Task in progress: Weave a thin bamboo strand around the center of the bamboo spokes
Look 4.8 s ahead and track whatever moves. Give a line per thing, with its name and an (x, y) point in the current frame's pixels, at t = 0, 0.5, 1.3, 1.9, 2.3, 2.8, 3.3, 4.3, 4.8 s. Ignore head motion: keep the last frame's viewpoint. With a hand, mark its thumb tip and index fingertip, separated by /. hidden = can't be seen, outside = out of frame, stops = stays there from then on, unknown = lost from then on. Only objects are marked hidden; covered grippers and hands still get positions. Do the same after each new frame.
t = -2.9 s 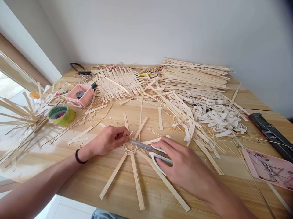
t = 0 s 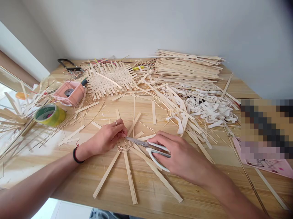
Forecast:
white-handled scissors: (146, 145) (147, 145) (151, 139) (151, 138) (151, 138) (151, 137) (154, 130) (153, 133) (152, 134)
bamboo spoke base with woven center: (124, 144) (123, 144) (121, 142) (121, 142) (121, 142) (121, 142) (121, 140) (120, 133) (119, 133)
left hand: (122, 131)/(124, 138) (123, 130)/(124, 137) (103, 108)/(103, 111) (104, 110)/(104, 113) (103, 109)/(103, 112) (110, 114)/(109, 118) (126, 144)/(127, 140) (124, 137)/(123, 131) (123, 137)/(123, 130)
right hand: (156, 149)/(149, 147) (156, 149)/(149, 147) (159, 144)/(152, 140) (158, 143)/(153, 139) (160, 143)/(153, 138) (159, 143)/(153, 137) (160, 136)/(156, 131) (159, 139)/(155, 134) (158, 140)/(154, 134)

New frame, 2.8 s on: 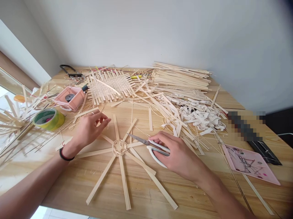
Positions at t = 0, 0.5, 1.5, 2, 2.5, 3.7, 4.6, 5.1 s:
white-handled scissors: (148, 143) (151, 137) (149, 139) (149, 140) (148, 141) (143, 147) stops
bamboo spoke base with woven center: (119, 148) (119, 145) (118, 139) (117, 139) (117, 139) (117, 143) stops
left hand: (110, 119)/(108, 123) (124, 150)/(125, 145) (122, 143)/(122, 137) (121, 143)/(122, 136) (121, 142)/(116, 142) (119, 137)/(120, 140) stops
right hand: (155, 149)/(150, 144) (157, 142)/(153, 137) (155, 145)/(151, 140) (155, 146)/(150, 140) (153, 147)/(149, 142) (153, 152)/(146, 149) stops

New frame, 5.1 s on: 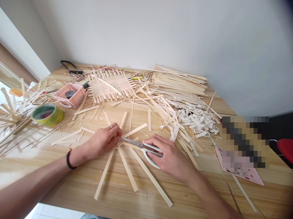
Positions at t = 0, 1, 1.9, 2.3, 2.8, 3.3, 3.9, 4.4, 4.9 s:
white-handled scissors: (141, 146) (150, 135) (140, 131) (142, 129) (142, 130) (142, 132) (143, 130) (143, 130) (146, 129)
bamboo spoke base with woven center: (117, 141) (117, 139) (118, 142) (118, 140) (120, 140) (120, 136) (120, 138) (119, 137) (118, 139)
left hand: (118, 136)/(118, 139) (94, 102)/(93, 107) (119, 149)/(122, 139) (119, 145)/(122, 135) (121, 144)/(119, 145) (118, 140)/(117, 146) (120, 142)/(116, 146) (119, 141)/(115, 145) (118, 138)/(119, 140)
right hand: (150, 150)/(144, 147) (155, 140)/(151, 135) (145, 137)/(140, 129) (146, 135)/(143, 127) (146, 136)/(142, 129) (148, 137)/(143, 130) (148, 136)/(144, 129) (149, 136)/(144, 129) (150, 136)/(145, 129)

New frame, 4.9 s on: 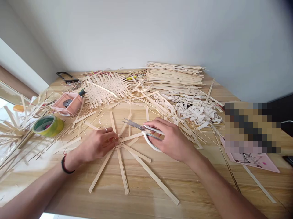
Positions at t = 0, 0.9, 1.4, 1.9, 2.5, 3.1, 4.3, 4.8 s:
white-handled scissors: (143, 128) (141, 133) (141, 134) (142, 137) (139, 141) (138, 144) (139, 139) (141, 136)
bamboo spoke base with woven center: (117, 142) (114, 145) (112, 145) (111, 141) (112, 141) (112, 141) (115, 136) (118, 131)
left hand: (117, 140)/(119, 142) (117, 139)/(115, 143) (117, 147)/(118, 143) (116, 141)/(119, 138) (116, 135)/(115, 139) (115, 133)/(114, 139) (104, 125)/(102, 123) unknown
right hand: (148, 135)/(142, 128) (147, 138)/(141, 132) (147, 138)/(140, 131) (147, 141)/(142, 137) (146, 145)/(139, 141) (147, 148)/(139, 145) (145, 145)/(140, 140) (143, 142)/(141, 136)

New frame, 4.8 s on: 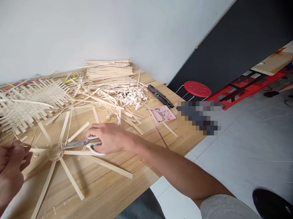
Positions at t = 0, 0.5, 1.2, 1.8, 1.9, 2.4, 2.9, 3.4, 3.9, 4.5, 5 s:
white-handled scissors: (86, 142) (85, 133) (85, 143) (90, 130) (91, 129) (98, 124) (99, 124) stops
bamboo spoke base with woven center: (56, 151) (57, 134) (58, 150) (62, 153) (62, 153) (63, 157) (71, 160) (71, 162) (69, 167) (69, 168) (67, 169)
right hand: (93, 146)/(90, 142) (93, 137)/(89, 132) (94, 144)/(87, 142) (98, 132)/(91, 129) (98, 132)/(92, 128) (104, 128)/(99, 124) (83, 150)/(83, 149) (88, 148)/(88, 153) (82, 149)/(81, 154) (93, 131)/(91, 133) (110, 128)/(105, 123)

